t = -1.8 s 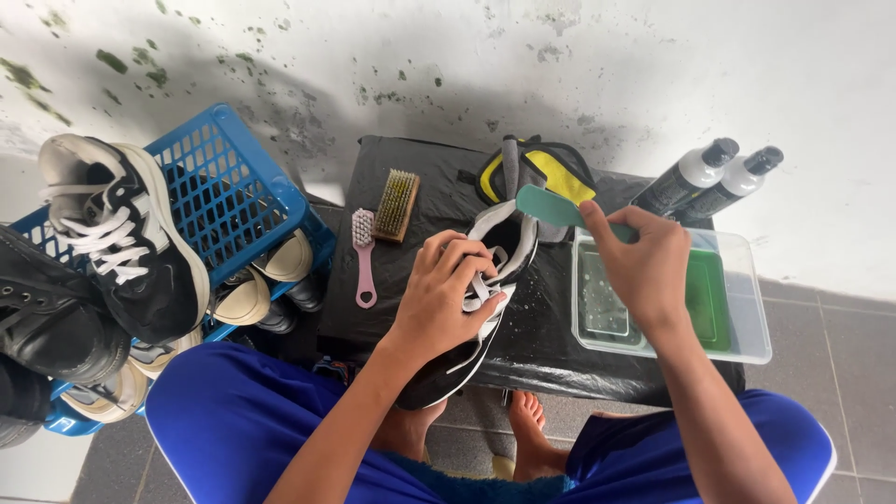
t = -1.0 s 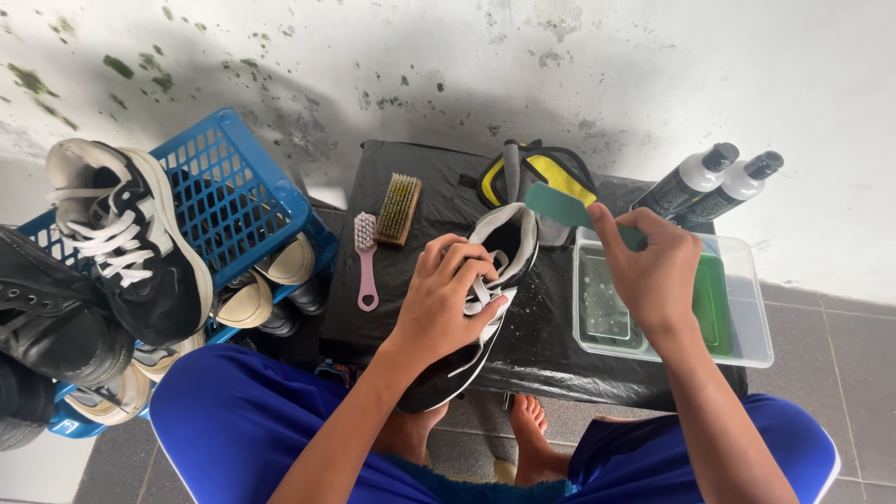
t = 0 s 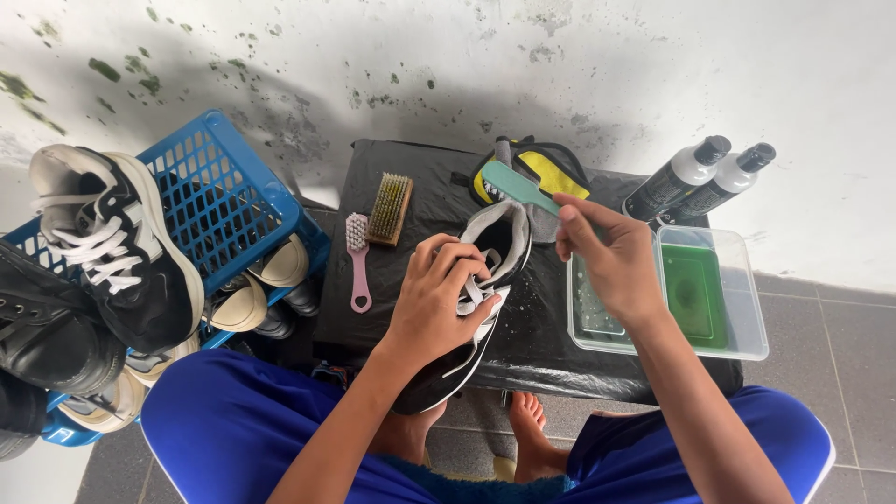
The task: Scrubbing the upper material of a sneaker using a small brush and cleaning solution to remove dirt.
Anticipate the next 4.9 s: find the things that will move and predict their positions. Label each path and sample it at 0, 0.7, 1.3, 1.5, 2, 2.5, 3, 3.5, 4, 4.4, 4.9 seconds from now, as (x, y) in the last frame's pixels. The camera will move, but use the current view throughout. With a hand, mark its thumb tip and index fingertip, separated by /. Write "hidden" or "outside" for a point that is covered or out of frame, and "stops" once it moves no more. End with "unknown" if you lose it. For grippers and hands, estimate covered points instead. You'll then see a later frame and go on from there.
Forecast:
teal scrub brush: (542, 200) (588, 234) (595, 248) (551, 216) (549, 223) (555, 233) (660, 273) (649, 283) (655, 288) (652, 289) (653, 300)
left hand: (494, 296)/(486, 283) (496, 300)/(487, 278) (495, 299)/(485, 278) (493, 295)/(484, 282) (496, 296)/(488, 283) (498, 298)/(489, 276) (509, 307)/(470, 240) (500, 284)/(453, 244) (478, 270)/(440, 238) (490, 275)/(454, 243) (413, 262)/(391, 224)
right hand: (563, 209)/(554, 198) (609, 255)/(596, 235) (621, 266)/(607, 249) (567, 234)/(561, 211) (555, 241)/(552, 220) (569, 255)/(566, 231) (684, 286)/(682, 274) (655, 289)/(674, 283) (659, 296)/(680, 293) (657, 298)/(676, 291) (676, 299)/(675, 297)

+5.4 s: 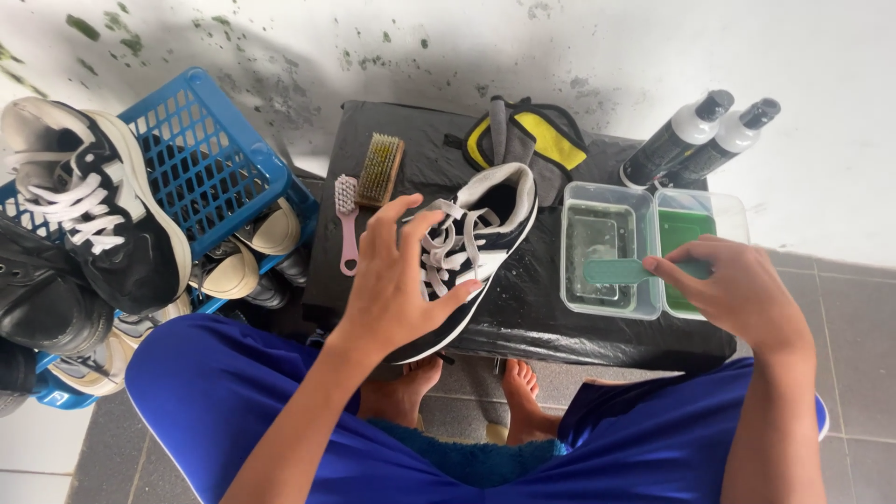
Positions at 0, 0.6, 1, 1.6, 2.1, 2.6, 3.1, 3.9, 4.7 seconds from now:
teal scrub brush: (641, 272) (647, 246) (581, 248) (536, 248) (518, 252) (545, 240) (548, 243) (533, 256) (548, 249)
left hand: (472, 282)/(440, 212) (459, 249)/(450, 250) (434, 236)/(438, 225) (460, 251)/(457, 239) (460, 252)/(460, 242) (462, 251)/(461, 244) (464, 253)/(463, 244) stops
right hand: (650, 265)/(669, 275) (670, 249)/(673, 248) (608, 261)/(597, 242) (538, 247)/(540, 244) (524, 249)/(529, 247) (549, 237)/(555, 234) (551, 242)/(558, 238) (540, 256)/(546, 253) (556, 249)/(562, 245)

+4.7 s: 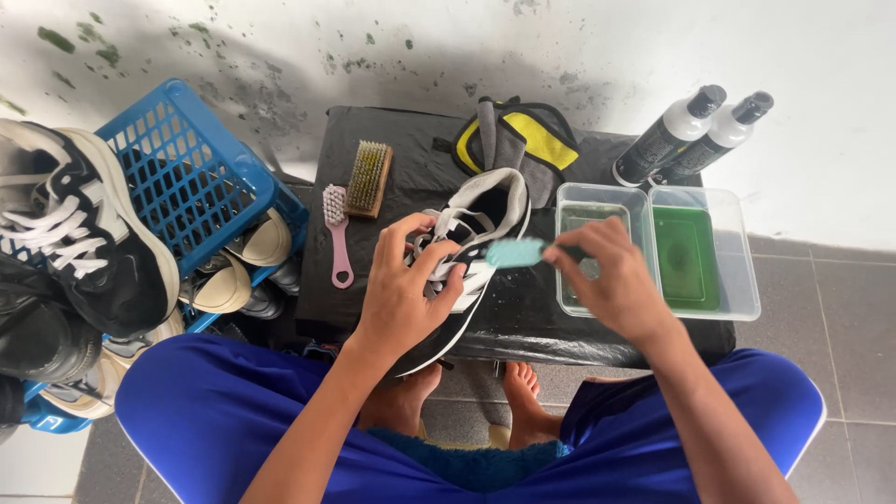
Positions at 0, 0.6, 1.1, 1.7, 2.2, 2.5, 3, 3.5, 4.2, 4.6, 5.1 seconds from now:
teal scrub brush: (540, 252) (619, 235) (630, 242) (564, 229) (544, 250) (557, 239) (518, 262) (543, 242) (538, 244) (558, 232) (557, 240)
right hand: (548, 252)/(554, 248) (628, 238)/(649, 226) (639, 245)/(663, 240) (573, 230)/(581, 227) (551, 249)/(559, 248) (565, 241)/(574, 240) (524, 260)/(531, 258) (546, 241)/(557, 240) (539, 241)/(549, 240) (561, 232)/(569, 229) (563, 243)/(571, 242)

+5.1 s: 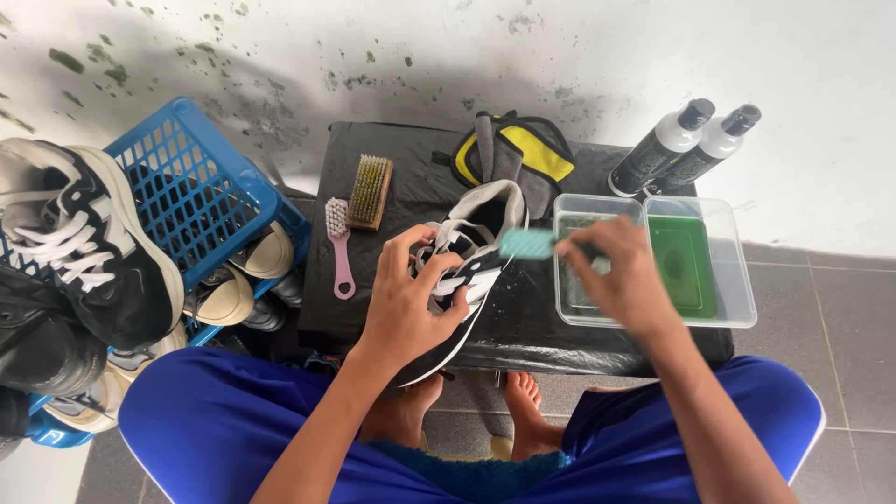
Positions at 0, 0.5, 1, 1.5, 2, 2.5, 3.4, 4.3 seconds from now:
teal scrub brush: (552, 246) (537, 257) (627, 248) (643, 238) (556, 250) (540, 253) (549, 253) (537, 267)
left hand: (460, 286)/(462, 262) (469, 283)/(454, 259) (464, 274)/(455, 258) (440, 259)/(431, 247) (453, 257)/(440, 252) (458, 260)/(440, 256) stops
right hand: (557, 249)/(565, 248) (543, 253)/(550, 253) (637, 247)/(662, 241) (647, 240)/(659, 235) (556, 248)/(571, 252) (569, 245)/(588, 250) (552, 252)/(568, 257) (540, 266)/(554, 267)

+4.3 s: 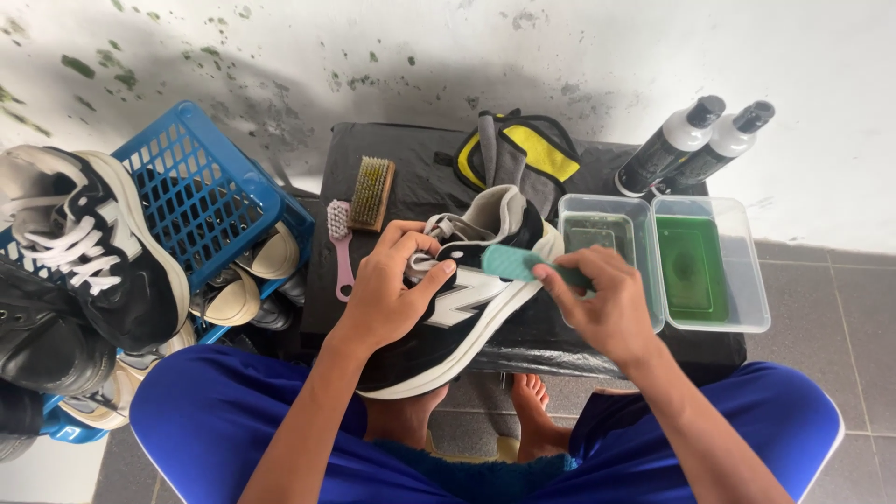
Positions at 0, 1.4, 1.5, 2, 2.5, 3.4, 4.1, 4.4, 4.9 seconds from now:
teal scrub brush: (535, 269) (563, 247) (578, 228) (542, 263) (574, 247) (527, 279) (529, 277) (531, 278) (620, 260)
right hand: (537, 267)/(552, 268) (560, 246)/(574, 256) (577, 230)/(591, 243) (541, 262)/(555, 273) (575, 249)/(591, 261) (532, 276)/(545, 283) (530, 278)/(543, 285) (533, 277)/(545, 287) (621, 258)/(651, 267)

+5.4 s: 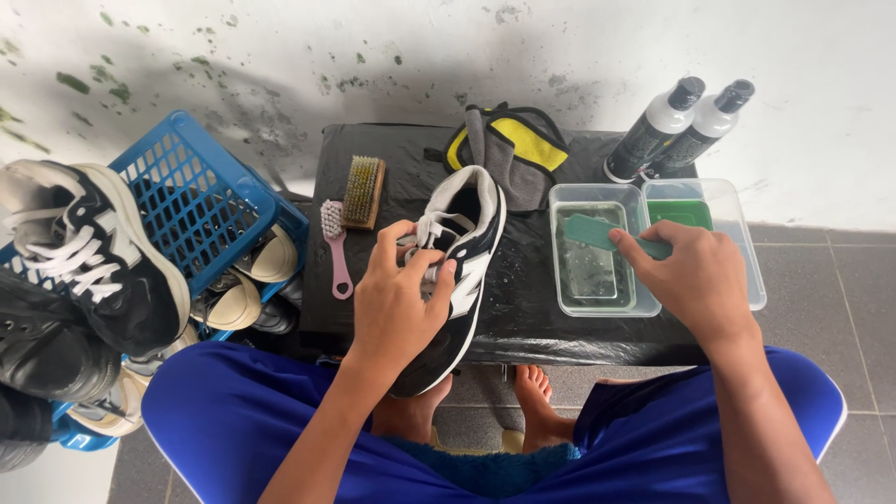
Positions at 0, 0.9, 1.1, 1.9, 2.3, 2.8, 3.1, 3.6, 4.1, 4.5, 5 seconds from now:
teal scrub brush: (616, 238) (545, 241) (518, 281) (504, 263) (503, 262) (492, 273) (491, 273) (488, 273) (499, 260) (514, 255) (483, 279)
left hand: (449, 268)/(437, 258) (451, 260)/(446, 254) (445, 259)/(441, 251) (426, 246)/(422, 248) stops
right hand: (618, 236)/(651, 244) (555, 258)/(533, 274) (522, 305)/(510, 294) (507, 280)/(504, 269) (504, 278)/(501, 269) (496, 285)/(494, 274) (496, 286)/(492, 272) (498, 292)/(493, 285) (507, 275)/(502, 269) (515, 264)/(515, 256) (485, 292)/(484, 277)

